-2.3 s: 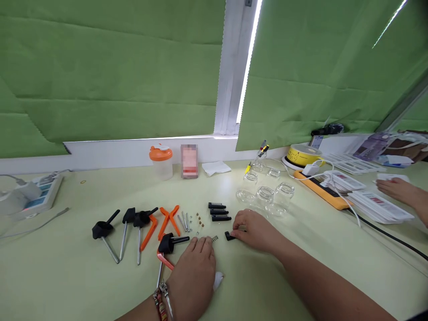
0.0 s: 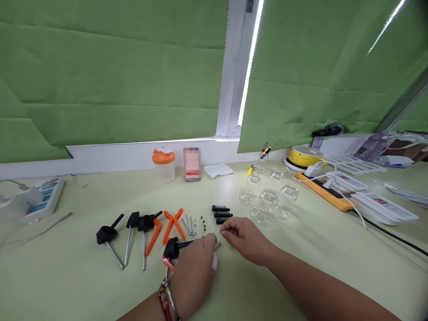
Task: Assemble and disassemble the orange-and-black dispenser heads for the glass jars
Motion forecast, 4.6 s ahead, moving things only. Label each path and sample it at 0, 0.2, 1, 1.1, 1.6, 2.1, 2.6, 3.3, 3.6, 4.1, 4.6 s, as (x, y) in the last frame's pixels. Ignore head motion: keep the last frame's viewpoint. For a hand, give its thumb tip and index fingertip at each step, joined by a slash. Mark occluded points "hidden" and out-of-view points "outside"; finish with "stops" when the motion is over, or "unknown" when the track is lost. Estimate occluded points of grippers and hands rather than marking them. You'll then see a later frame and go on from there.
black dispenser head with metal tube: (172, 249) (172, 249) (172, 249) (172, 249) (172, 249) (172, 249) (172, 249) (172, 249) (178, 252) (188, 257) (187, 260)
orange plastic lever: (168, 264) (168, 264) (168, 264) (168, 264) (168, 264) (168, 264) (168, 264) (168, 264) (173, 278) (183, 304) (172, 302)
black plastic plunger: hidden hidden hidden hidden (236, 238) (236, 238) (225, 230) (226, 228) stops
small metal spring: (217, 246) (220, 242) (220, 243) (221, 237) (227, 224) (227, 225) hidden hidden hidden (226, 223) (226, 223)
left hand: (204, 256)/(213, 256) (209, 249)/(215, 250) (211, 248)/(218, 244) (211, 249)/(216, 237) (220, 271)/(231, 253) (220, 275)/(233, 255) (223, 276)/(233, 258) (220, 283)/(235, 267) (195, 247)/(190, 252) (182, 271)/(180, 268) (180, 275)/(184, 269)
right hand: (223, 232)/(221, 238) (222, 235)/(220, 241) (223, 244)/(218, 239) (227, 237)/(223, 232) (236, 227)/(230, 227) (237, 230)/(234, 230) (226, 233)/(222, 232) (212, 220)/(213, 200) (213, 221)/(213, 205) (204, 266)/(203, 271) (208, 267)/(205, 268)

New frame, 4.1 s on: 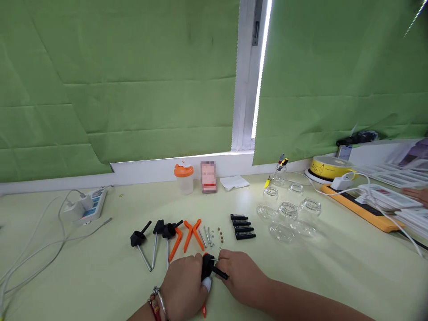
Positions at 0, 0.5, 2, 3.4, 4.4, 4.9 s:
black dispenser head with metal tube: (208, 265) (207, 267) (212, 312) (225, 229) (149, 218) (125, 232)
orange plastic lever: (204, 308) (195, 302) (203, 308) (188, 229) (188, 234) (188, 234)
left hand: (203, 276)/(201, 274) (201, 279)/(204, 275) outside (188, 233)/(186, 233) (156, 217)/(151, 209) (132, 227)/(128, 230)
right hand: (223, 275)/(222, 281) (226, 276)/(224, 276) (214, 241)/(215, 248) (220, 227)/(220, 229) (207, 277)/(203, 270) (212, 296)/(218, 293)

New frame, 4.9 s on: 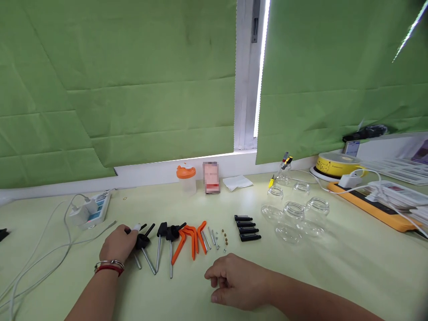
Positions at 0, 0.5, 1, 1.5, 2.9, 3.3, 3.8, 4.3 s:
black dispenser head with metal tube: (129, 235) (139, 235) (137, 237) stops
black dispenser head with metal tube: (173, 234) (173, 234) (173, 234) (173, 234) hidden hidden (173, 236) (181, 243)
left hand: (136, 230)/(132, 233) (143, 224)/(141, 229) (154, 223)/(144, 207) (146, 310)/(133, 269) (168, 246)/(180, 229) (170, 244)/(177, 239) (169, 244)/(175, 240) (186, 254)/(188, 233)
right hand: (217, 301)/(224, 298) (215, 305)/(215, 297) (248, 287)/(240, 241) (276, 297)/(269, 250) (243, 256)/(239, 253) (226, 242)/(228, 244) (229, 241)/(228, 246) (237, 249)/(239, 250)

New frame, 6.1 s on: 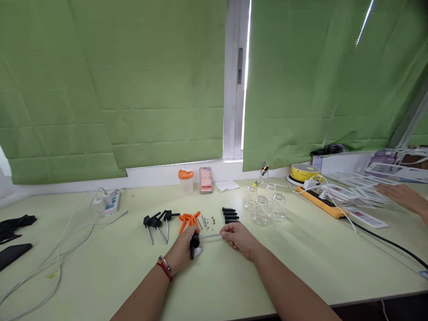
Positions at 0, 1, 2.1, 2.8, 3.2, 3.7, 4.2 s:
left hand: (200, 247)/(200, 236) (196, 229)/(201, 229) (200, 244)/(202, 233) stops

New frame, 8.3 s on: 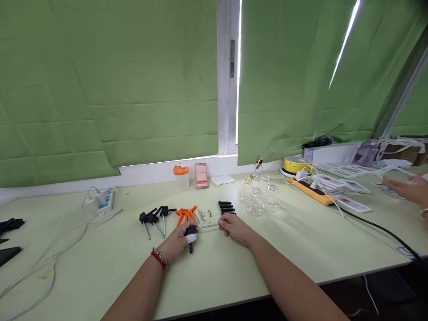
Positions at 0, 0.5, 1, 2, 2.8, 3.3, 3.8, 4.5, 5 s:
black dispenser head with metal tube: (191, 232) (192, 231) (192, 232) (191, 232) (191, 232) (189, 230) (119, 232) (121, 234) (121, 234)
black dispenser head with metal tube: (165, 211) (165, 211) (165, 211) (165, 211) (165, 211) (165, 211) (165, 211) (165, 211) (170, 201)
left hand: (198, 236)/(199, 230) (198, 235)/(199, 229) (198, 235)/(199, 231) (198, 236)/(198, 229) (198, 236)/(199, 229) (197, 234)/(198, 226) (131, 230)/(126, 228) (163, 224)/(160, 224) (163, 215)/(165, 218)
right hand: (219, 223)/(221, 226) (219, 223)/(221, 227) (219, 224)/(221, 227) (219, 226)/(221, 225) (220, 227)/(221, 228) (218, 224)/(220, 226) (217, 224)/(219, 227) (218, 226)/(219, 227) (217, 225)/(217, 214)

